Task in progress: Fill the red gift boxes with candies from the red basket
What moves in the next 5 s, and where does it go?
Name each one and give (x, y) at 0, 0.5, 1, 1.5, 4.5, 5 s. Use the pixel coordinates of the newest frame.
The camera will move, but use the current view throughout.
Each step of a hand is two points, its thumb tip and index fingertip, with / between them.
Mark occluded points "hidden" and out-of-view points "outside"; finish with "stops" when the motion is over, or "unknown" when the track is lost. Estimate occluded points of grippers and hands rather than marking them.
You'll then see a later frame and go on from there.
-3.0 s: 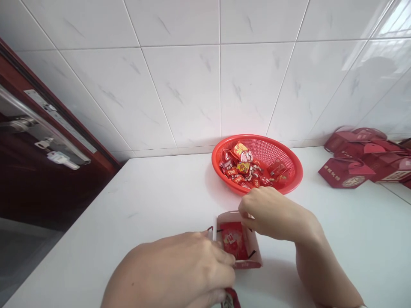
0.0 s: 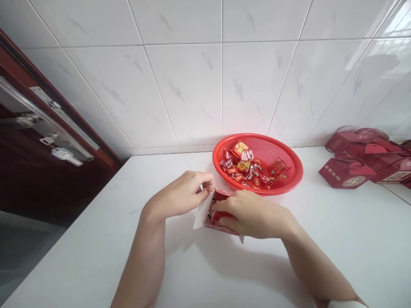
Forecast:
red gift box with gold characters and cord handles: (220, 214) (218, 212) (218, 206) (218, 208) (210, 219) (207, 219)
left hand: (208, 193)/(205, 198) (204, 193)/(201, 197) (198, 189)/(204, 196) (209, 193)/(212, 189) unknown
right hand: (226, 216)/(232, 228) (235, 207)/(227, 212) (236, 198)/(218, 194) (232, 195)/(231, 198) (228, 213)/(223, 213) (227, 214)/(219, 209)

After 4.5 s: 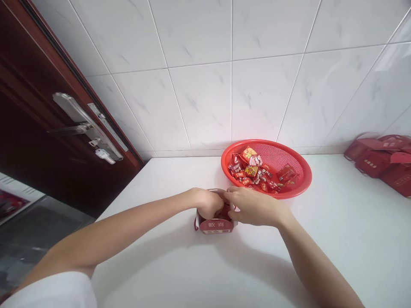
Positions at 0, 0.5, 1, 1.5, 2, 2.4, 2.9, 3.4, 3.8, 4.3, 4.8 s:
right hand: (232, 211)/(228, 212) (232, 212)/(225, 208) (231, 213)/(228, 209) (223, 211)/(215, 207) (235, 215)/(232, 217) (232, 214)/(230, 214) (235, 202)/(235, 200) (233, 213)/(228, 206) (229, 208)/(216, 199) (212, 203)/(208, 197) (212, 204)/(208, 203)

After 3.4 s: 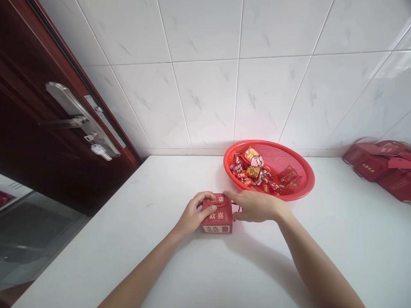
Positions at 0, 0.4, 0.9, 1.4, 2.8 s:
red gift box with gold characters and cord handles: (217, 214) (213, 214) (214, 214) (213, 215) (256, 211)
left hand: (217, 204)/(215, 201) (210, 201)/(209, 203) (211, 201)/(202, 194) (197, 194)/(199, 196) (246, 204)/(248, 173)
right hand: (236, 214)/(231, 207) (232, 209)/(218, 200) (216, 204)/(212, 198) (215, 205)/(211, 203) (252, 177)/(257, 176)

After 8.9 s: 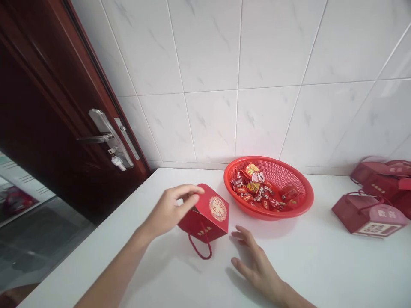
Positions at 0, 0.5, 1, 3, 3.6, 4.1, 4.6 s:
red gift box with round gold emblem: (205, 216) (233, 223) (232, 226) stops
left hand: (199, 193)/(201, 195) (233, 223)/(248, 213) (223, 208)/(229, 200) (228, 239)/(244, 223) (211, 195)/(217, 196) (211, 199)/(214, 202) (213, 201)/(215, 204)
right hand: (236, 258)/(235, 228) (237, 245)/(247, 212) (240, 242)/(243, 217) (236, 238)/(241, 214) (261, 230)/(257, 223) (271, 174)/(271, 173) unknown

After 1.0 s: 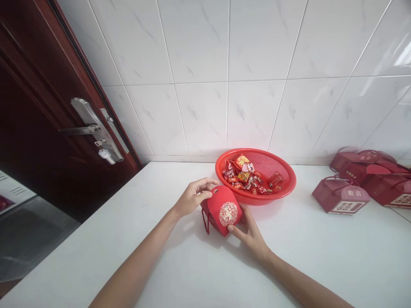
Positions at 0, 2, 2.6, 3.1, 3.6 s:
left hand: (213, 194)/(218, 186) (218, 221)/(232, 207) (201, 183)/(207, 185) (202, 189)/(205, 192) (204, 190)/(206, 194)
right hand: (228, 224)/(232, 203) (227, 224)/(231, 203) (248, 213)/(244, 206) (258, 164)/(259, 163) unknown

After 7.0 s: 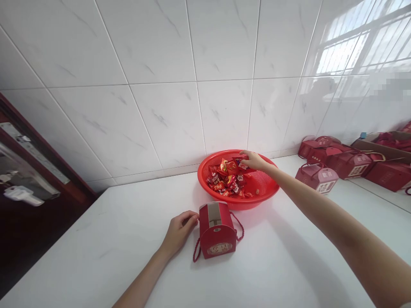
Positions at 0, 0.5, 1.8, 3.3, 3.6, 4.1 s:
dark red square candy packet: (241, 160) (252, 167) (250, 184) (250, 184) (250, 184) hidden
small red wrapped candies: hidden hidden hidden (184, 206) (182, 218) (184, 218)
left hand: (199, 215)/(200, 223) (198, 215)/(200, 223) (199, 215)/(200, 223) (173, 204)/(186, 209) (181, 206)/(187, 211) (183, 206)/(188, 205)
right hand: (237, 162)/(238, 158) (247, 168)/(248, 164) unknown

